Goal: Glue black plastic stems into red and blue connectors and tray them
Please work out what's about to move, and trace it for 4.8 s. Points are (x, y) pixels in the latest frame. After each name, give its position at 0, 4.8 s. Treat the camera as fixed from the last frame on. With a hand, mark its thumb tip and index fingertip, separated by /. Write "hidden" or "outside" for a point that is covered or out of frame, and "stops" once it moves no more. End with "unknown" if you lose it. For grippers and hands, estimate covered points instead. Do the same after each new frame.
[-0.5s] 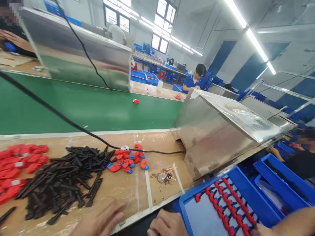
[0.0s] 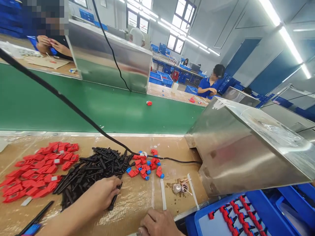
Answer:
left hand: (115, 187)/(119, 193) (155, 213)/(153, 210)
right hand: (134, 231)/(142, 229) (197, 185)/(195, 193)

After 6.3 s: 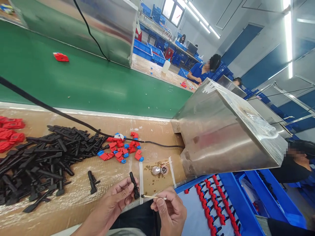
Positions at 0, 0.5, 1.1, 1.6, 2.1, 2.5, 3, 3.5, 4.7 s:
black plastic stem: (134, 186) (132, 186) (125, 185) (122, 188) (120, 192) (118, 193) (118, 194) (112, 199) (110, 199)
wooden glue swab: (151, 197) (146, 196) (135, 197) (129, 200) (130, 204) (127, 204) (125, 206) (124, 210) (169, 178)
left hand: (138, 184)/(139, 182) (133, 185)/(136, 183) (128, 184)/(132, 181) (123, 188)/(127, 187) (122, 191)/(126, 188) (121, 191)/(125, 190) (122, 191)/(128, 192) (115, 196)/(121, 199) (111, 199)/(117, 193)
right hand: (159, 198)/(154, 199) (151, 197)/(145, 199) (145, 207)/(133, 205) (137, 208)/(131, 210) (139, 209)/(136, 211) (134, 208)/(132, 212) (131, 211)/(127, 216) (135, 207)/(132, 213) (174, 182)/(171, 185)

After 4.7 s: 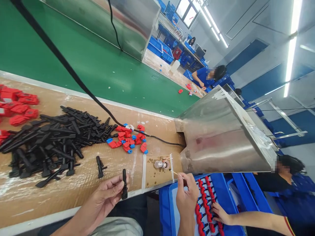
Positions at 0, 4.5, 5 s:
right hand: (180, 176)/(175, 179) (135, 148)/(133, 149) (130, 153)/(128, 153)

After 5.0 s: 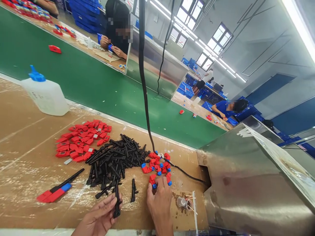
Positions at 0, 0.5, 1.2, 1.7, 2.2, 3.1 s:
black plastic stem: hidden (122, 199) (127, 201) (131, 203) (130, 205) (133, 198)
red and blue connector: (153, 180) (146, 193) (151, 215) (141, 214) (139, 214) (137, 214)
right hand: (155, 184)/(153, 183) (146, 199)/(145, 200) (153, 219)/(148, 216) (143, 216)/(137, 198) unknown

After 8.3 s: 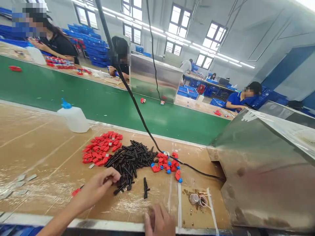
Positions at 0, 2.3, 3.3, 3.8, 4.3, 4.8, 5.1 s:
black plastic stem: (146, 188) hidden (164, 214) (167, 212) (170, 211) (171, 219) (171, 221)
wooden glue swab: hidden (206, 206) (210, 209) (208, 207) (212, 205) (192, 227) (188, 229)
right hand: (149, 215)/(146, 211) (206, 207)/(201, 203) (214, 212)/(207, 210) (215, 205)/(209, 211) (219, 203)/(216, 209) (202, 223)/(192, 230) (198, 226)/(187, 231)

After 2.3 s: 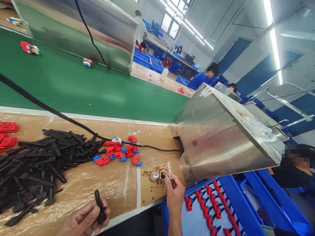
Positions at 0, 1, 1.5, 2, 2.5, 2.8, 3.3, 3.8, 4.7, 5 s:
black plastic stem: hidden (122, 199) (126, 196) (128, 195) (129, 202) (130, 203) (130, 204) (127, 207) (125, 208) (122, 209)
wooden glue swab: (167, 175) (170, 177) (169, 176) (172, 174) (149, 206) (145, 208) (142, 211) (140, 212) (130, 220) (127, 218)
right hand: (167, 176)/(163, 174) (174, 179)/(168, 178) (174, 173)/(169, 178) (178, 171)/(175, 175) (158, 199)/(150, 206) (154, 203)/(145, 209) (151, 204)/(141, 212) (147, 205)/(139, 216) (141, 216)/(133, 222) (136, 217)/(131, 222)

